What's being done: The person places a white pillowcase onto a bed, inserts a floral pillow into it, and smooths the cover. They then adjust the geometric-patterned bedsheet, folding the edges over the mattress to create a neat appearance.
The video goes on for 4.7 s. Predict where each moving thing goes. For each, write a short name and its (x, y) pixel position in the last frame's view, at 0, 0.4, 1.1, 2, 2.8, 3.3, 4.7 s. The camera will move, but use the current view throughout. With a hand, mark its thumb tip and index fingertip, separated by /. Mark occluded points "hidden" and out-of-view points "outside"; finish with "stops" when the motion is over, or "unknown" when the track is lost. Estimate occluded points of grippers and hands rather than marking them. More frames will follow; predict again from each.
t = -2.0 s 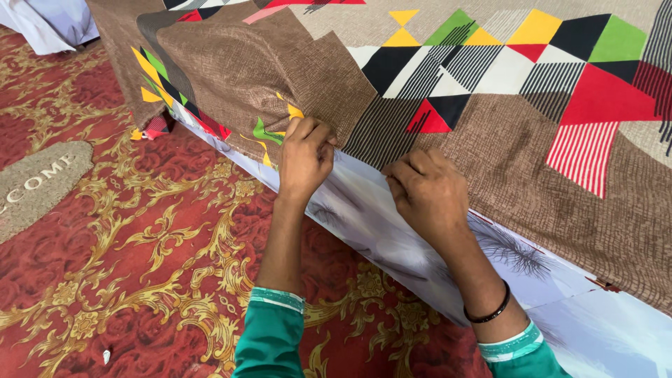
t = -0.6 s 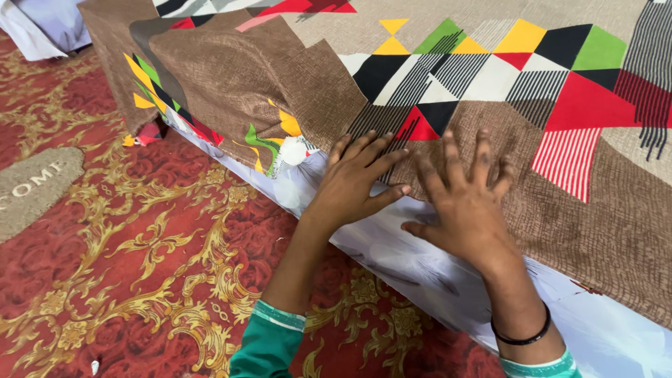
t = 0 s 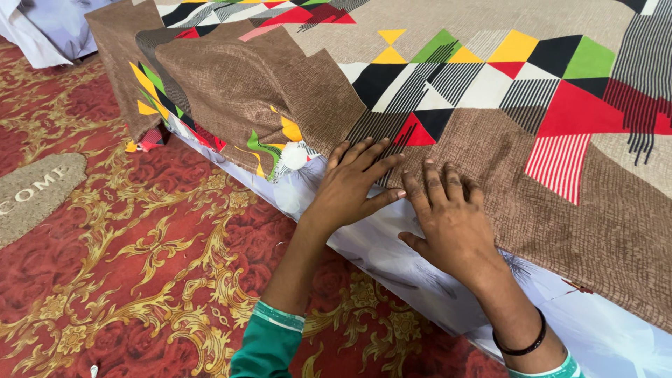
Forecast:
left hand: (402, 196)/(400, 156) (401, 195)/(399, 157) (399, 202)/(395, 154) (381, 207)/(388, 159) (378, 174)/(373, 150) (386, 179)/(375, 152) (388, 177)/(375, 153)
right hand: (400, 239)/(405, 169) (403, 247)/(404, 171) (405, 251)/(405, 173) (378, 204)/(385, 145) (371, 226)/(378, 166) (373, 238)/(379, 173) (374, 241)/(381, 175)

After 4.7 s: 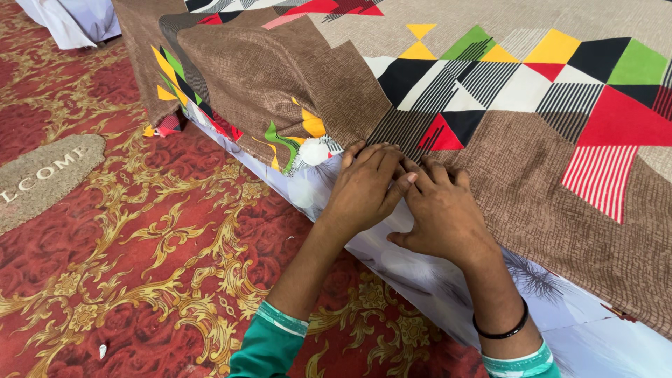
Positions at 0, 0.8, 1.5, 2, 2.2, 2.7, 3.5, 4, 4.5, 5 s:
brown geometric-patterned bedsheet: (433, 93) (432, 93) (430, 93) (431, 93) (431, 92) (429, 92) (423, 94) (396, 97) (360, 99) (360, 90)
left hand: (412, 178)/(399, 153) (404, 172)/(405, 151) (376, 165)/(374, 145) (364, 158)/(360, 128) (347, 145)/(343, 128) (343, 145)/(337, 132) (336, 143)/(333, 131) (335, 161)/(330, 135) (339, 157)/(336, 137) (331, 165)/(332, 136)
right hand: (392, 245)/(403, 176) (387, 241)/(398, 175) (365, 234)/(365, 189) (362, 234)/(355, 182) (361, 233)/(353, 181) (356, 202)/(374, 149) (349, 220)/(348, 180) (343, 211)/(342, 175) (344, 230)/(351, 184) (329, 203)/(331, 148)

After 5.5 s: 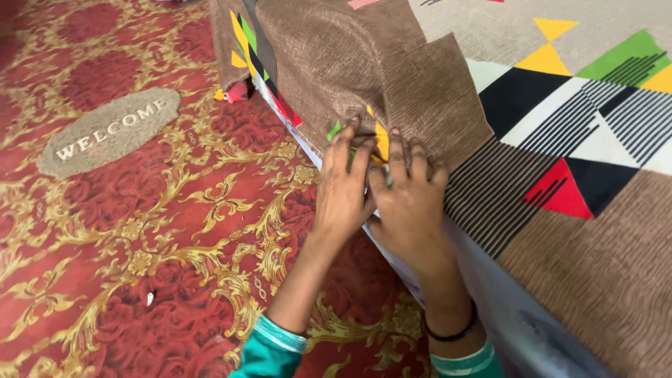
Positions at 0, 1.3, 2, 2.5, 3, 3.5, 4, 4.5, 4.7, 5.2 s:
brown geometric-patterned bedsheet: (494, 110) (358, 30) (343, 29) (360, 38) (366, 37) (369, 39) (366, 34) (368, 31) (373, 29) (368, 25)
left hand: (372, 179)/(369, 138) (302, 77)/(308, 58) (315, 99)/(314, 75) (311, 104)/(318, 84) (323, 88)/(322, 68) (336, 82)/(330, 72) (351, 72)/(341, 30) (351, 68)/(328, 30) (361, 94)/(352, 79) (376, 93)/(376, 57)
right hand: (372, 215)/(373, 159) (332, 123)/(342, 79) (347, 103)/(357, 99) (349, 85)/(355, 61) (347, 93)/(357, 66) (351, 101)/(374, 78) (353, 90)/(359, 52) (381, 77)/(386, 44) (390, 68)/(388, 43) (341, 88)/(346, 51)

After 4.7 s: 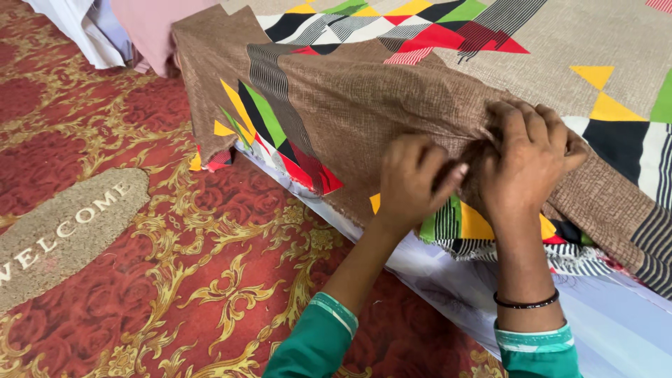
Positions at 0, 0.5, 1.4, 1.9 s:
brown geometric-patterned bedsheet: (467, 103) (470, 101) (475, 105) (483, 101)
left hand: (462, 172)/(443, 155) (469, 165)/(458, 127) (473, 151)/(465, 139) (478, 166)/(469, 140)
right hand: (493, 140)/(494, 117) (462, 176)/(473, 138) (456, 201)/(483, 139) (497, 242)/(504, 183)

